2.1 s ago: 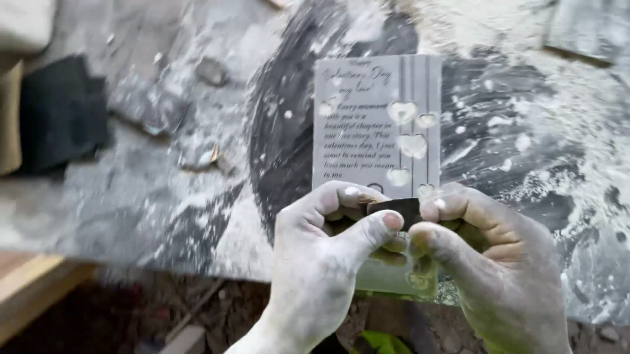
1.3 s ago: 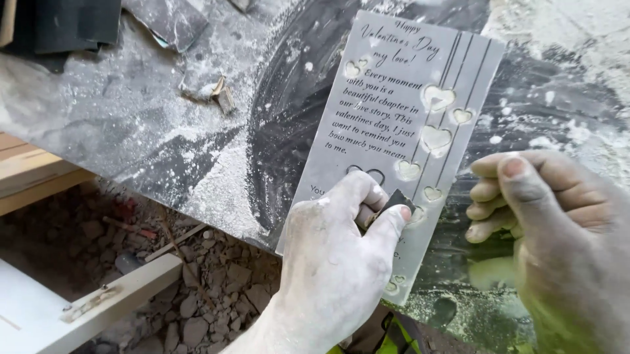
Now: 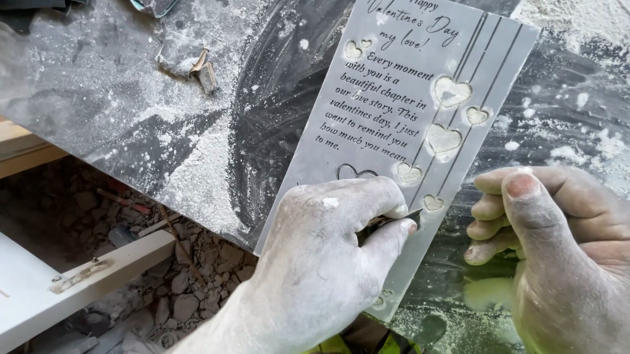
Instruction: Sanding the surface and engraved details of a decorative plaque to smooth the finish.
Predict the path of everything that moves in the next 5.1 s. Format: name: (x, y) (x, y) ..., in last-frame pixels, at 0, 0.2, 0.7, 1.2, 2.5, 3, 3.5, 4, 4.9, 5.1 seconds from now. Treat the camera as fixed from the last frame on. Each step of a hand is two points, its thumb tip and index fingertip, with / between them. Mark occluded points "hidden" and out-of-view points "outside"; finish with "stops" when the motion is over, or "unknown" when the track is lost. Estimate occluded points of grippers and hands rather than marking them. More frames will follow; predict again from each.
small folded black sandpaper piece: (392, 222) (392, 220) (416, 219) (408, 221) (468, 219) (438, 225) (428, 253) (462, 216) (410, 231) (417, 228)
left hand: (407, 221)/(392, 239) (404, 216)/(379, 234) (407, 216)/(408, 220) (390, 225)/(360, 230) (322, 220)/(313, 195) (311, 215)/(314, 199) (369, 260)/(363, 273) (326, 238)/(315, 225) (307, 202)/(302, 199) (306, 201)/(300, 199)
right hand: (517, 178)/(486, 186) (518, 178)/(485, 188) (472, 189)/(467, 188) (465, 189)/(459, 188) (444, 230)/(427, 217) (430, 237)/(418, 230) (411, 271)/(414, 263) (450, 222)/(436, 222) (424, 231)/(390, 221) (423, 228)/(402, 217)

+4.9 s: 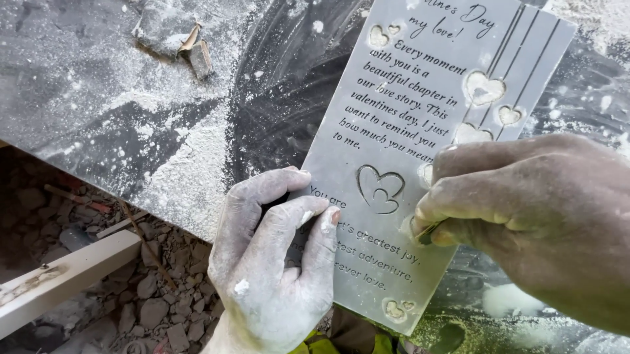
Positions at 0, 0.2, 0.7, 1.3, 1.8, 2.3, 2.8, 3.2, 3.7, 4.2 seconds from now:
small folded black sandpaper piece: (429, 234) (439, 231) (452, 224) (454, 237) (464, 181) (463, 167) (464, 161) (437, 172) (438, 163) (440, 167)
left hand: (332, 206)/(323, 202) (330, 205)/(321, 202) (331, 205)/(323, 202) (332, 202)/(323, 200) (331, 194)/(324, 198) (331, 190)/(324, 195) (330, 192)/(322, 193) (329, 192)/(320, 193) (327, 190)/(321, 191) (332, 189)/(324, 190)
right hand: (445, 234)/(406, 224) (446, 231)/(422, 219) (436, 229)/(435, 213) (433, 235)/(427, 219) (445, 186)/(459, 166) (447, 165)/(456, 154) (446, 156)/(459, 138) (436, 185)/(452, 176) (416, 178)/(440, 164) (462, 187)/(442, 170)

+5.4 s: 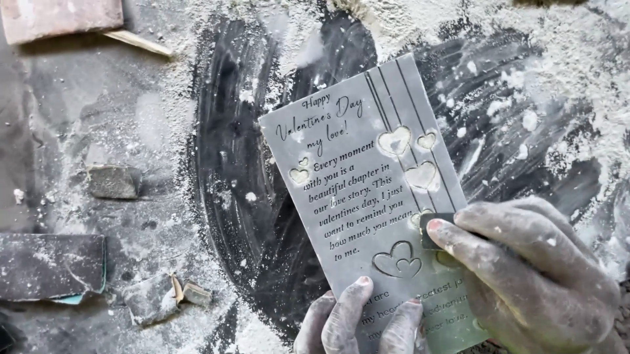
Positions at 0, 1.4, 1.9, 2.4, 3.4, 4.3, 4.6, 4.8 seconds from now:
small folded black sandpaper piece: (436, 227) (425, 228) (439, 223) (440, 224) (419, 210) (441, 237) (460, 218) (474, 204)
left hand: (411, 299)/(414, 302) (411, 308)/(408, 303) (408, 307)/(413, 308) (414, 322)/(355, 296) (425, 217)/(415, 213) (443, 222)/(436, 247) (421, 212)/(449, 216) (471, 214)/(470, 208)
right hand: (424, 240)/(437, 231) (422, 241)/(424, 231) (428, 225)/(439, 223) (430, 245)/(440, 227) (518, 248)/(520, 231) (514, 251)/(515, 246) (517, 252)/(518, 241) (521, 255)/(521, 242)

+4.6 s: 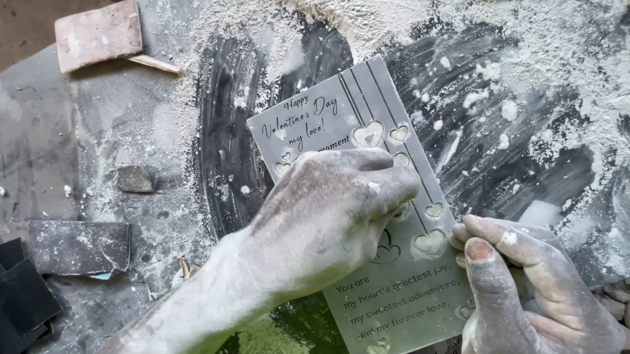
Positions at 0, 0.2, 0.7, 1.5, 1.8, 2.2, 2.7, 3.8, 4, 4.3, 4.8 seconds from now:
small folded black sandpaper piece: (413, 194) (423, 180) (444, 207) (431, 219) (432, 213) (435, 207) (507, 219) (441, 202) (439, 200) (461, 201) (467, 206)
left hand: (384, 193)/(412, 196) (422, 190)/(419, 184) (442, 208)/(438, 215) (442, 211)/(435, 225) (444, 214)/(437, 229) (441, 204)/(440, 222) (490, 269)/(516, 221) (363, 174)/(367, 131) stops
right hand: (481, 231)/(486, 221) (483, 232)/(487, 222) (498, 234)/(498, 221) (503, 236)/(500, 225) (501, 235)/(502, 221) (499, 234)/(496, 220) (485, 259)/(496, 216) (472, 191)/(436, 216) (469, 195)/(449, 215) (453, 216)/(452, 208) (458, 213)/(451, 216)

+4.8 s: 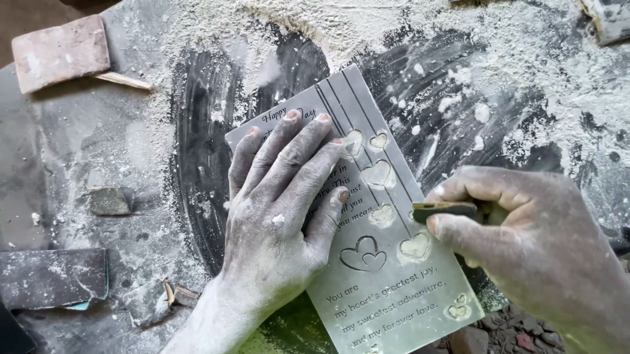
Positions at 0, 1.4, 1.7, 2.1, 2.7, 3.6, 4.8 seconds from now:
small folded black sandpaper piece: (443, 210) (449, 215) (440, 215) (447, 232) (436, 235) (414, 200) (399, 159)
left hand: (340, 184)/(341, 142) (339, 179)/(341, 139) (337, 184)/(338, 143) (337, 187)/(336, 144) (335, 182)/(335, 141) (332, 182)/(332, 143) (326, 183)/(328, 142)
right hand: (434, 218)/(429, 220) (433, 218)/(427, 208) (431, 218)/(431, 207) (437, 236)/(443, 233) (423, 241)/(439, 225) (393, 187)/(405, 199) (379, 152)/(394, 171)

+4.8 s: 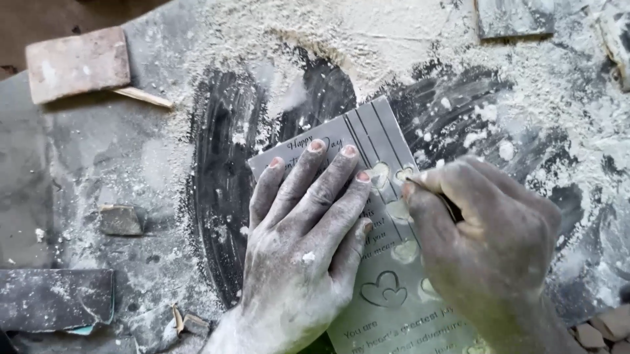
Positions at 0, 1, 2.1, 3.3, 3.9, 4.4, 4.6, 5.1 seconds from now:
small folded black sandpaper piece: (433, 195) (422, 212) (438, 169) (426, 233) (434, 248) (411, 239) (417, 250) (493, 285)
right hand: (413, 186)/(426, 205) (391, 199)/(413, 197) (417, 171)/(428, 168) (418, 227)/(432, 244) (414, 245)/(429, 257) (394, 225)/(407, 241) (401, 237)/(417, 250) (468, 290)/(469, 318)

